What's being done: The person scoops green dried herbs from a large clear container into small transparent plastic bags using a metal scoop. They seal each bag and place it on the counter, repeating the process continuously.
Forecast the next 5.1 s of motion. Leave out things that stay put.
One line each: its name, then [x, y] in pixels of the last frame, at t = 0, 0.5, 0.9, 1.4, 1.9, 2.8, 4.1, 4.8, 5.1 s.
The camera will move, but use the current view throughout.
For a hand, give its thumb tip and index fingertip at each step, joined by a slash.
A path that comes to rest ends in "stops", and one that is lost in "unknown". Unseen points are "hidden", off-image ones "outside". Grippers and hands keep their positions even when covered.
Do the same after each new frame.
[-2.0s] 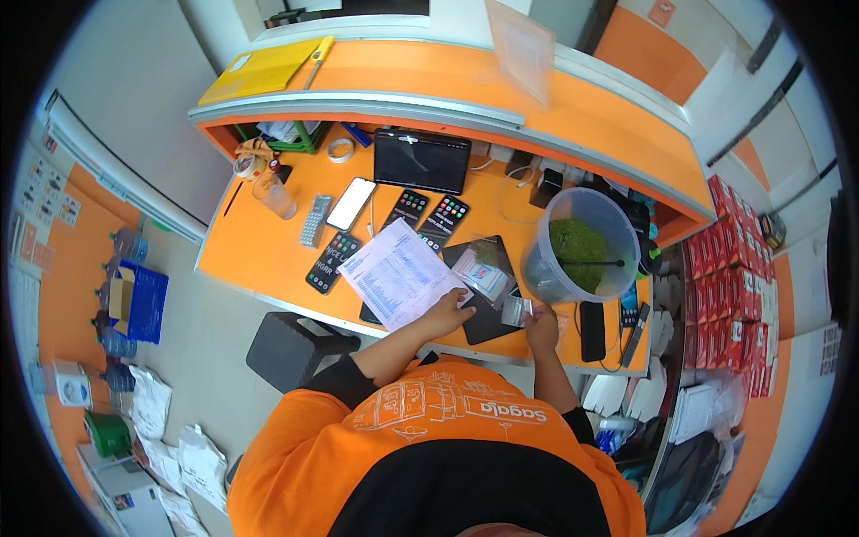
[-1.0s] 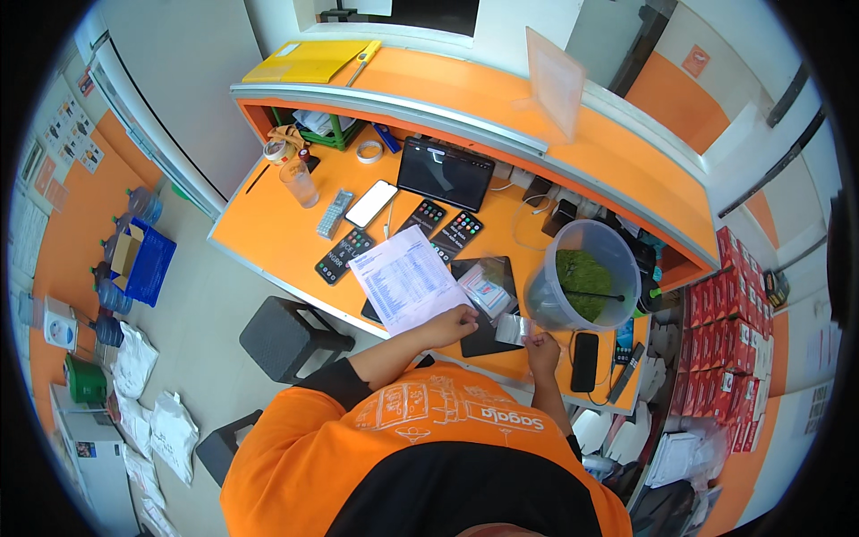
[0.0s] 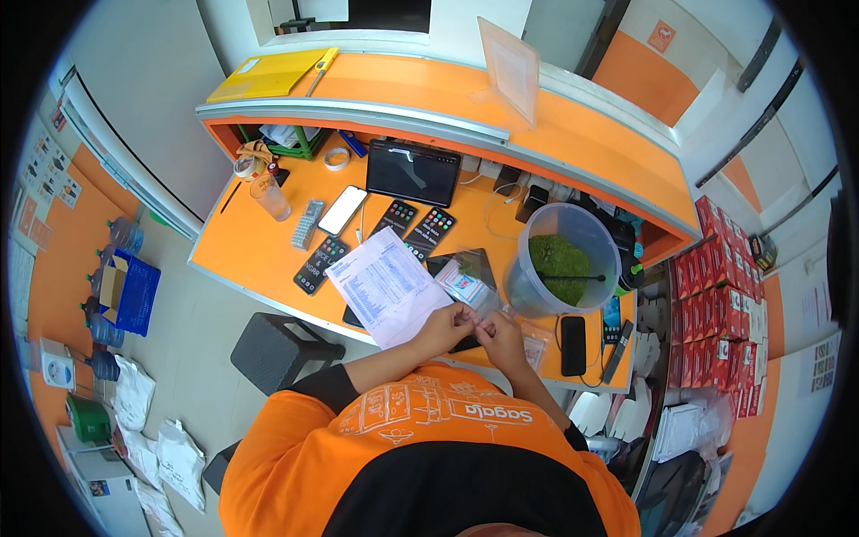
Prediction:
small clear zip bag: [478, 321] [475, 323] [475, 323] [472, 327] [477, 325] [490, 346] [440, 306] [441, 314] [444, 313]
long-handled metal scoop: [573, 278] [573, 278] [573, 278] [573, 278] [573, 278] [573, 278] [548, 276] [544, 284] [548, 288]
left hand: [473, 322]/[473, 319] [474, 322]/[471, 323] [474, 323]/[470, 326] [466, 335]/[456, 335] [474, 354]/[478, 321] [492, 376]/[505, 339] [458, 309]/[447, 300] [459, 318]/[447, 309] [461, 317]/[450, 307]
right hand: [477, 328]/[484, 328] [477, 324]/[479, 330] [476, 324]/[476, 334] [472, 330]/[483, 330] [469, 332]/[486, 335] [481, 353]/[477, 342] [565, 284]/[564, 279] [555, 288]/[546, 286] [556, 287]/[548, 286]

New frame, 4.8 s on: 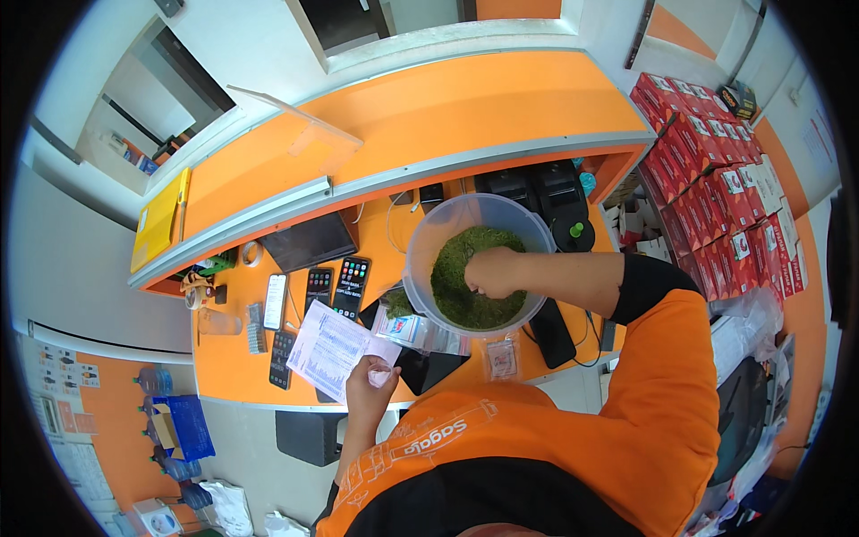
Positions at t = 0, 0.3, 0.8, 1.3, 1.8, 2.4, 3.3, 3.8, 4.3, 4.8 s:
small clear zip bag: [378, 376] [381, 373] [383, 336] [470, 268] [479, 266] [453, 253] [451, 284] [473, 309] [474, 314] [475, 318]
long-handled metal scoop: [472, 295] [480, 296] [470, 281] [518, 261] [507, 265] [499, 236] hidden hidden hidden hidden
left hand: [397, 371]/[382, 368] [399, 369]/[385, 365] [405, 339]/[389, 331] [483, 283]/[472, 262] [501, 282]/[487, 261] [473, 270]/[458, 254] [451, 297]/[451, 284] [467, 315]/[465, 308] [461, 320]/[455, 312] [449, 326]/[441, 320]
right hand: [492, 289]/[484, 289] [494, 287]/[487, 287] [503, 274]/[496, 275] [557, 260]/[546, 255] [548, 279]/[529, 265] [539, 248]/[529, 239] [468, 295]/[466, 283] [478, 313]/[477, 308] [484, 315]/[486, 310] [491, 311]/[493, 308]

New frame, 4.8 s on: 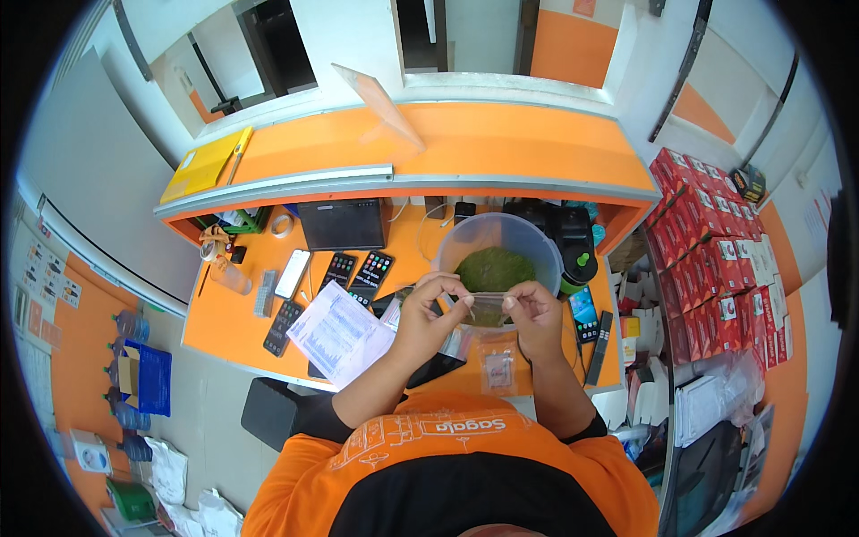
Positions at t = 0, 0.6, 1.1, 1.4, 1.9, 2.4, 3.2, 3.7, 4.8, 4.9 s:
small clear zip bag: [489, 309] [416, 300] [394, 286] [394, 284] [394, 284] [394, 284] [394, 284] [394, 284] hidden hidden
small clear zip bag: hidden hidden [467, 350] [466, 341] [452, 346] [458, 338] [438, 361] [403, 383] outside outside
left hand: [469, 304]/[463, 298] [400, 288]/[395, 293] [394, 302]/[387, 293] [359, 313]/[365, 314] [382, 350]/[380, 345] [425, 326]/[418, 323] [439, 372]/[434, 369] [360, 394]/[355, 389] outside outside
right hand: [505, 301]/[507, 299] [523, 323]/[508, 317] [466, 363]/[469, 347] [459, 363]/[463, 357] [461, 347]/[472, 345] [462, 338]/[469, 339] [443, 369]/[444, 363] [396, 386]/[400, 385] outside outside

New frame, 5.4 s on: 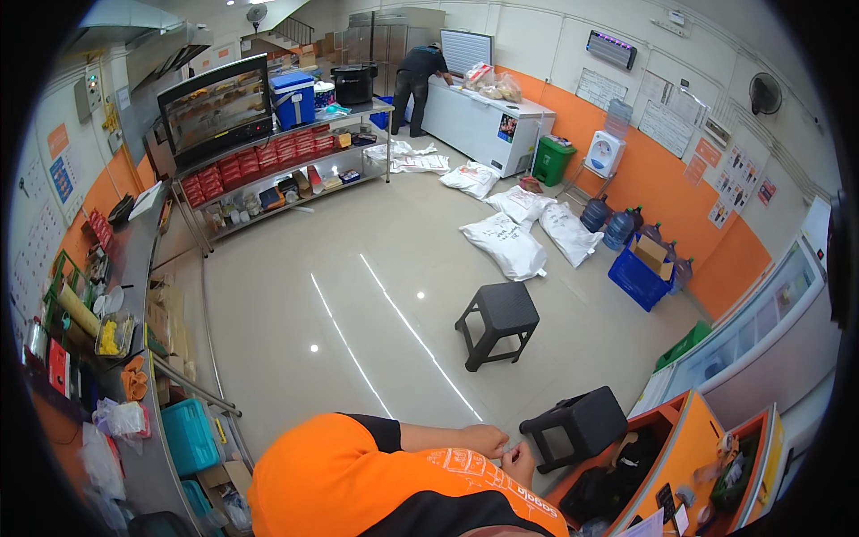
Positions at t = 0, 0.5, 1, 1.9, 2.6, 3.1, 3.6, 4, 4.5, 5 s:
small clear zip bag: [505, 451] [510, 459] [517, 450] [521, 444] [514, 443] [510, 447] [511, 460] [537, 488] outside outside
left hand: [499, 451]/[499, 445] [499, 459]/[504, 450] [512, 454]/[521, 439] [517, 433]/[507, 435] [506, 445]/[507, 437] [501, 438]/[515, 418] [504, 465]/[516, 453] [531, 490]/[544, 479] outside/[596, 533] outside
right hand: [509, 452]/[513, 455] [501, 464]/[511, 467] [513, 451]/[522, 456] [525, 458]/[520, 454] [518, 458]/[516, 451] [512, 457]/[511, 448] [513, 462]/[513, 458] [532, 491]/[534, 485] outside/[594, 536] outside

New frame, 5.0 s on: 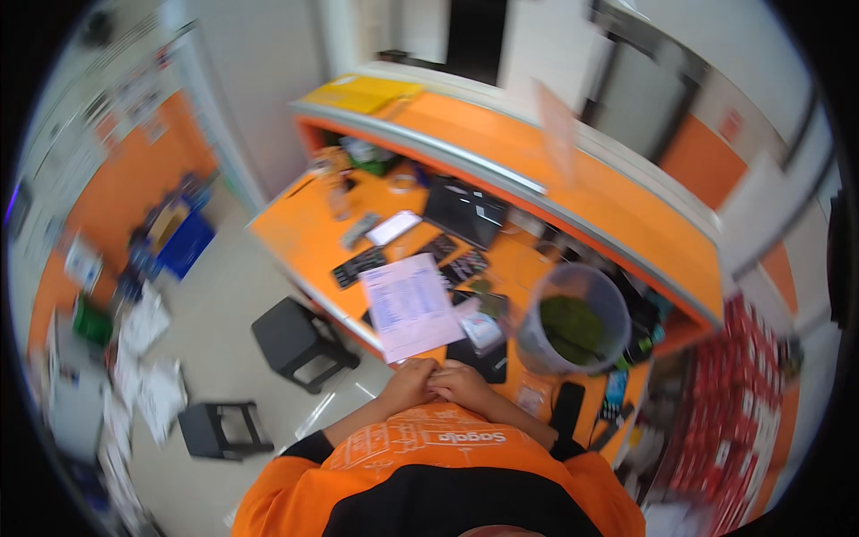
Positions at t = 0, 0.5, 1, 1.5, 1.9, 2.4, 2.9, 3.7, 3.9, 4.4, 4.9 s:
small clear zip bag: [417, 384] [458, 354] [439, 342] [442, 344] [440, 337] [487, 307] [579, 314] [584, 321] [582, 319] [570, 301] [578, 305]
long-handled metal scoop: hidden [598, 351] [573, 343] [551, 335] [561, 344] [572, 324] [615, 325] [609, 321] [610, 323] [617, 324] hidden
left hand: [438, 391]/[437, 372] [469, 364]/[467, 353] [455, 355]/[449, 343] [453, 352]/[450, 342] [452, 347]/[449, 334] [498, 318]/[496, 304] [575, 323]/[584, 304] [585, 336]/[593, 317] [583, 333]/[591, 314] [573, 317]/[580, 295] [597, 304]/[607, 275]
right hand: [435, 389]/[429, 385] [542, 341]/[538, 331] [578, 336]/[577, 334] [554, 340]/[551, 338] [565, 345]/[559, 349] [586, 336]/[579, 338] [629, 341]/[621, 338] [619, 342]/[613, 331] [625, 340]/[619, 332] [627, 343]/[626, 337] [579, 320]/[577, 307]

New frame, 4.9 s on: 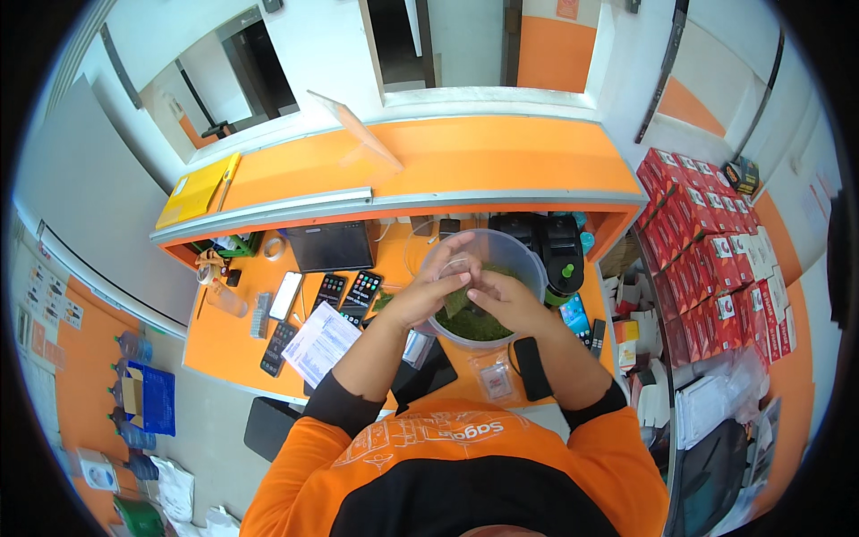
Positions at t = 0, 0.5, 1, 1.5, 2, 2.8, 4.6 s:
small clear zip bag: [458, 285] [479, 293] [487, 300] [487, 300] [490, 307] [488, 318] [412, 316]
left hand: [470, 278]/[472, 236] [484, 296]/[484, 279] [483, 294]/[482, 289] [478, 295]/[476, 292] [484, 302]/[481, 296] [475, 313]/[468, 308] [407, 318]/[400, 313]
right hand: [470, 296]/[463, 283] [493, 283]/[493, 276] [491, 292]/[490, 287] [496, 294]/[495, 287] [492, 300]/[494, 296] [508, 305]/[512, 301] [521, 436]/[529, 443]

